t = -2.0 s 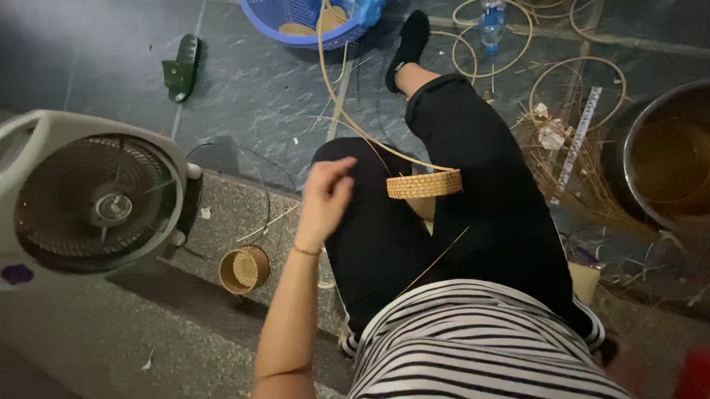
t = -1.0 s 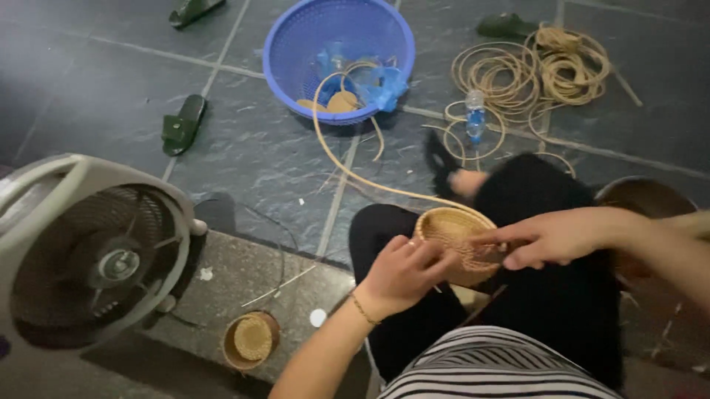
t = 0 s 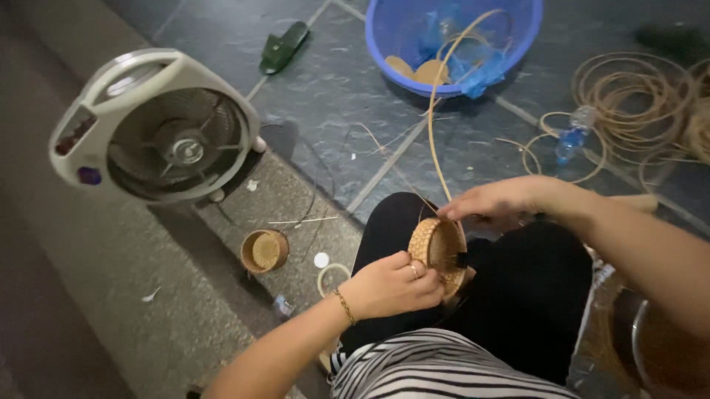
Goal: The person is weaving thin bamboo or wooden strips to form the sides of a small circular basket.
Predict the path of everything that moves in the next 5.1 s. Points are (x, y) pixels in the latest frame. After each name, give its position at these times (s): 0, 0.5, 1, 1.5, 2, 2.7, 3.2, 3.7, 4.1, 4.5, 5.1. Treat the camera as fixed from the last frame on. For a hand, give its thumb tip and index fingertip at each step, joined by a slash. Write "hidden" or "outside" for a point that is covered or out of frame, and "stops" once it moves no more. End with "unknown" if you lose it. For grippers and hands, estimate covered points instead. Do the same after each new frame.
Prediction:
small round woven basket, unfinished: (439, 257) (436, 249) (453, 245) (475, 241) (490, 249) (490, 252) (495, 254) (497, 257) (507, 255) stops
dark-bladed knife: (518, 219) (512, 215) (494, 257) (471, 307) (496, 312) (506, 293) (511, 294) (524, 306) (556, 300) hidden hidden
thin weaving strip: (419, 196) (424, 202) (381, 203) (443, 279) (436, 201) (428, 219) (431, 218) (436, 220) (439, 226) (498, 207) (521, 262)
long thick rattan cane: (432, 139) (432, 127) (421, 120) (457, 129) (482, 128) (488, 129) (494, 128) (497, 124) (508, 120) stops
left hand: (422, 292)/(438, 289) (415, 282)/(432, 277) (437, 282)/(455, 270) (450, 265)/(463, 247) (464, 262)/(471, 260) (464, 272)/(459, 275) (460, 271)/(455, 277) (476, 278)/(469, 284) (474, 287)/(472, 288) (494, 251)/(510, 247) (481, 258)/(502, 246)
right hand: (453, 214)/(440, 212) (463, 212)/(437, 210) (447, 238)/(431, 223) (478, 294)/(433, 292) (487, 321)/(461, 295) (506, 282)/(485, 232) (509, 279)/(491, 229) (523, 286)/(507, 241) (566, 273)/(555, 240) outside (528, 276)/(523, 260)

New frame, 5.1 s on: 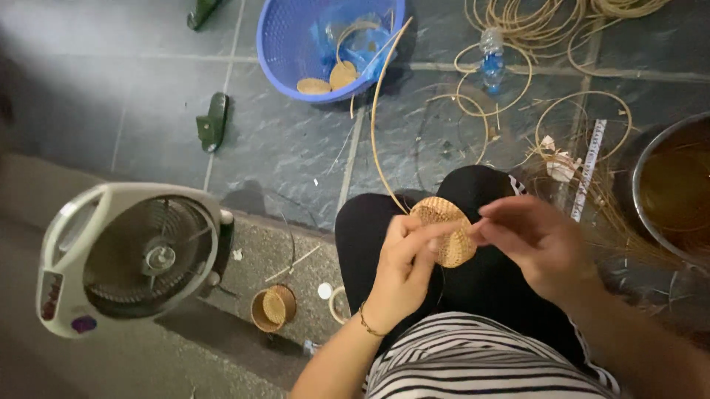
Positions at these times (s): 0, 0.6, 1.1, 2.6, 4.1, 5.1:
small round woven basket, unfinished: (443, 231) (443, 231) (443, 231) (470, 202) (473, 226) (466, 214)
black binder clip: hidden hidden hidden (492, 203) (494, 235) (495, 231)
thin weaving strip: (470, 227) (464, 237) (489, 217) (465, 183) (455, 229) (372, 232)
long thick rattan cane: (373, 116) (373, 116) (373, 116) (346, 127) (363, 124) (353, 128)
left hand: (433, 242)/(444, 223) (452, 253)/(458, 243) (456, 252)/(464, 245) (445, 201)/(448, 198) (456, 236)/(467, 233) (457, 214)/(465, 210)
right hand: (488, 234)/(479, 221) (483, 249)/(483, 243) (474, 236)/(466, 233) (509, 159)/(504, 156) (473, 221)/(484, 226) (477, 236)/(476, 226)

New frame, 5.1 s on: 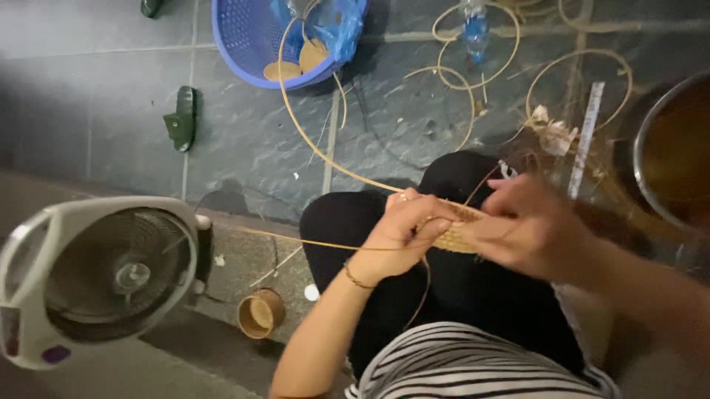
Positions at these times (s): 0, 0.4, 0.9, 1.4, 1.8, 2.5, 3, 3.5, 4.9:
black binder clip: (493, 242) (494, 240) (488, 240) (487, 240) (482, 244) (471, 251) (473, 249) (475, 248) (467, 240)
thin weaving strip: (355, 247) (504, 194) (496, 167) (492, 307) (494, 197) (421, 288) (432, 272) (488, 185) (483, 188)
left hand: (449, 222)/(458, 216) (449, 236)/(456, 233) (446, 236)/(453, 231) (450, 251)/(455, 235) (448, 245)/(450, 234) (435, 239)/(442, 236) (442, 225)/(450, 219) (435, 241)/(442, 239) (441, 236)/(450, 231)
right hand: (473, 245)/(472, 235) (479, 177)/(468, 181) (466, 195)/(456, 203) (461, 208)/(453, 221) (469, 228)/(465, 225) (541, 112)/(533, 121) (482, 240)/(485, 225) (476, 188)/(460, 181) (518, 143)/(510, 129)

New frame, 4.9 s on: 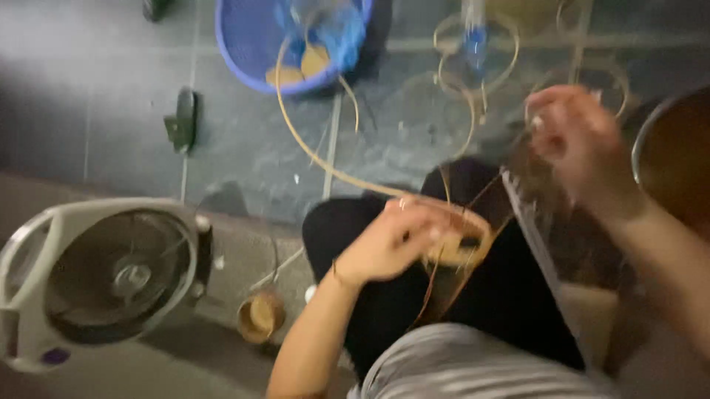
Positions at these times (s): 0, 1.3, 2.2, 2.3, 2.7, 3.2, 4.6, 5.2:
small round woven basket, unfinished: (455, 237) (460, 239) (454, 244) (452, 240) (453, 227) (445, 223) (449, 251) (451, 251)
black binder clip: (469, 242) (476, 248) (465, 253) (464, 251) (459, 228) (453, 189) (450, 211) (454, 211)
thin weaving strip: (484, 191) (459, 218) (438, 286) (440, 303) (465, 122) (339, 261) (373, 212) (377, 210)
long thick rattan cane: (311, 153) (309, 148) (312, 150) (307, 149) (306, 151) (308, 158) (331, 161) (334, 159)
left hand: (444, 238)/(452, 233) (444, 244)/(452, 239) (437, 273)/(462, 244) (448, 278)/(456, 239) (450, 246)/(434, 223) (408, 215)/(408, 217) (450, 281)/(448, 236) (450, 281)/(447, 240)
right hand: (518, 147)/(510, 133) (459, 211)/(470, 214) (469, 235)/(456, 226) (462, 235)/(452, 237) (468, 201)/(449, 208) (464, 192)/(454, 184) (464, 226)/(452, 204) (464, 229)/(452, 204)

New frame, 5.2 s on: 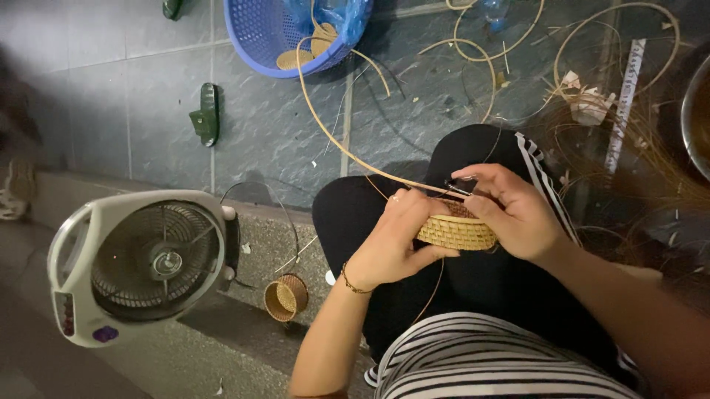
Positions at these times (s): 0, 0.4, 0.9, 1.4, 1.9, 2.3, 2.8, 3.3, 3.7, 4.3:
small round woven basket, unfinished: (456, 226) (456, 226) (451, 223) (456, 225) (468, 226) (468, 249) (457, 248) (459, 235) (466, 223) (464, 238)
black binder clip: (459, 185) (460, 187) (475, 208) (481, 215) (488, 225) (495, 234) (495, 224) (495, 215) (495, 209) hidden
thin weaving strip: (376, 186) (376, 187) (466, 168) (464, 166) (475, 149) (449, 163) (355, 97) (342, 164) (468, 174) (466, 211)
long thick rattan cane: (331, 137) (330, 135) (325, 133) (319, 136) (325, 141) (320, 157) (322, 148) (315, 144) (309, 138) (315, 148)
left hand: (455, 256)/(449, 213) (457, 255)/(455, 214) (447, 248)/(451, 206) (459, 252)/(472, 215) (426, 234)/(424, 211) (453, 248)/(450, 228) (437, 250)/(442, 246) (438, 232)/(442, 227) (439, 220)/(453, 218) (456, 231)/(462, 223)
right hand: (470, 202)/(457, 178) (469, 203)/(456, 181) (480, 197)/(472, 204) (484, 250)/(472, 209) (511, 257)/(488, 234) (465, 201)/(460, 199) (465, 250)/(454, 247) (466, 224)/(454, 219) (555, 112)/(543, 123) (487, 254)/(489, 233)

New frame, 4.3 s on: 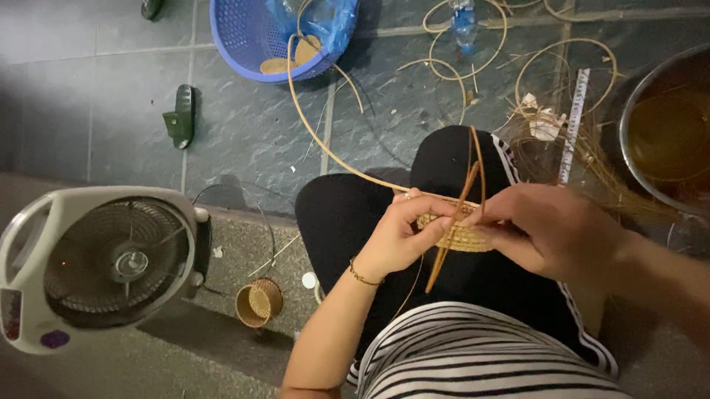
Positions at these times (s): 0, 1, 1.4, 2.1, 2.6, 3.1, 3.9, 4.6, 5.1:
black binder clip: hidden (488, 215) (484, 216) (488, 230) (484, 214) (488, 213) (488, 212) (488, 212) (493, 216)
thin weaving strip: (464, 199) (488, 170) (449, 209) (436, 289) (468, 189) (436, 268) (455, 174) (453, 189) (453, 210)
left hand: (450, 223)/(455, 216) (432, 228)/(442, 224) (430, 225)/(434, 219) (438, 239)/(442, 234) (445, 213)/(451, 208) (438, 219)/(447, 215) (435, 228)/(438, 222) (439, 212)/(440, 210) (433, 218)/(443, 216)
right hand: (482, 241)/(486, 220) (457, 200)/(446, 205) (451, 194)/(446, 201) (515, 152)/(514, 160) (489, 205)/(492, 189) (472, 199)/(464, 200) (457, 220)/(447, 217) (486, 170)/(481, 162) (470, 202)/(473, 206)

